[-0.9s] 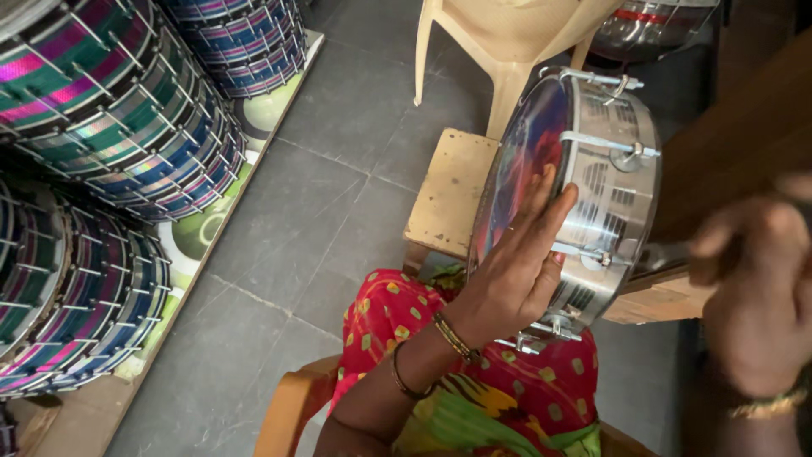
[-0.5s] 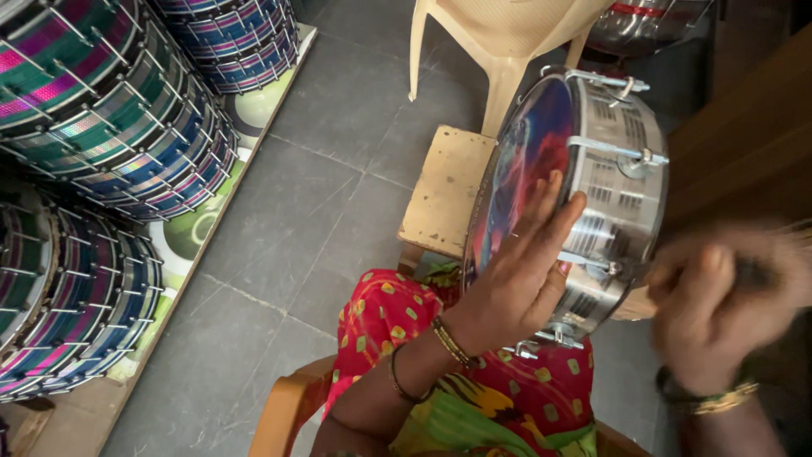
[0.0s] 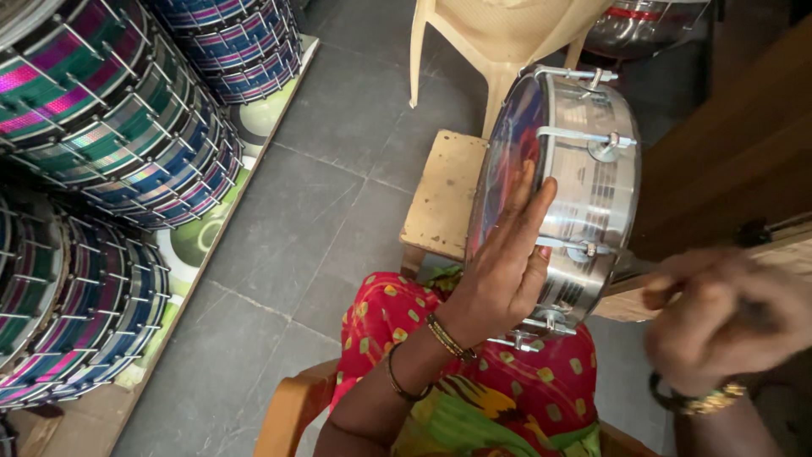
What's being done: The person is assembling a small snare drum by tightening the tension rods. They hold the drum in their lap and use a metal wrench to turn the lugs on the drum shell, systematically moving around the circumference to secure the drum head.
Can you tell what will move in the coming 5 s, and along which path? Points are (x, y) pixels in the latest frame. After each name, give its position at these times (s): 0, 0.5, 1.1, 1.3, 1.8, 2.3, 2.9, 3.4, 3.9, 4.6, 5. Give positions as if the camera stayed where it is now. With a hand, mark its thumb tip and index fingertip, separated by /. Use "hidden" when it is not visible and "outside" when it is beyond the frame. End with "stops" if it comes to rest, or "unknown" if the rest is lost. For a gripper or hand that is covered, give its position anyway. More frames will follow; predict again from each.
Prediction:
small steel snare drum with colorful head: (556, 201) (556, 201) (560, 201) (558, 203) (552, 198) (554, 198) (553, 196) (547, 200) (540, 194) (540, 205) (548, 211)
metal wrench: (644, 270) (643, 236) (634, 273) (644, 246) (623, 265) (640, 238) (629, 259) (639, 230) (613, 247) (635, 228) (637, 225)
left hand: (542, 247)/(549, 179) (552, 260)/(561, 191) (554, 260)/(565, 193) (554, 264)/(566, 195) (548, 251)/(553, 185) (556, 257)/(560, 189) (551, 246)/(554, 177) (547, 244)/(548, 178) (537, 239)/(535, 169) (552, 251)/(551, 175) (556, 227)/(521, 137)
right hand: (716, 268)/(721, 245) (674, 179)/(675, 164) (677, 275)/(692, 261) (692, 196)/(695, 178) (670, 272)/(684, 258) (674, 167)/(680, 151) (666, 270)/(695, 250) (713, 187)/(715, 169) (655, 257)/(682, 243) (671, 141)/(679, 135) (668, 146)/(676, 136)

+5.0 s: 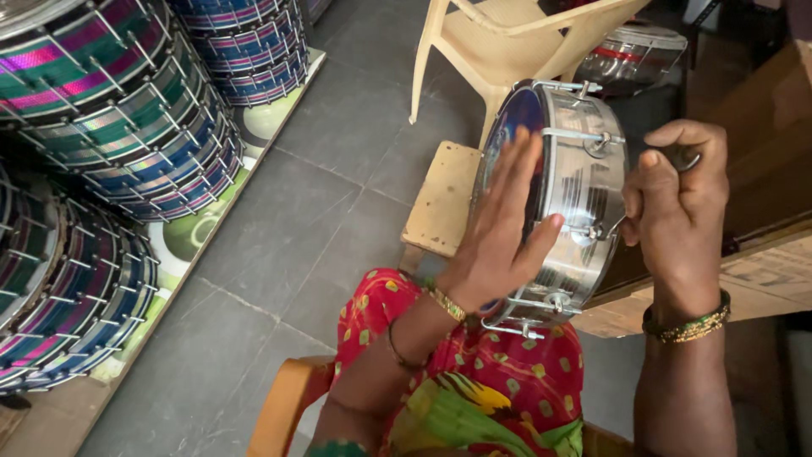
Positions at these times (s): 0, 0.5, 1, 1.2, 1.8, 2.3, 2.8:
small steel snare drum with colorful head: (551, 203) (551, 222) (545, 226) (538, 222) (537, 219) (540, 218) (547, 221)
metal wrench: (625, 218) (632, 266) (643, 272) (614, 272) (627, 232) (625, 284) hidden
left hand: (557, 218)/(530, 139) (558, 218)/(551, 156) (535, 257)/(528, 199) (537, 268)/(532, 207) (536, 279)/(516, 232) (536, 280)/(517, 236) (541, 282)/(523, 239)
right hand: (651, 151)/(657, 144) (643, 244)/(653, 229) (713, 298)/(688, 307) (679, 294)/(653, 298) (654, 169)/(644, 170) (680, 264)/(672, 261) unknown

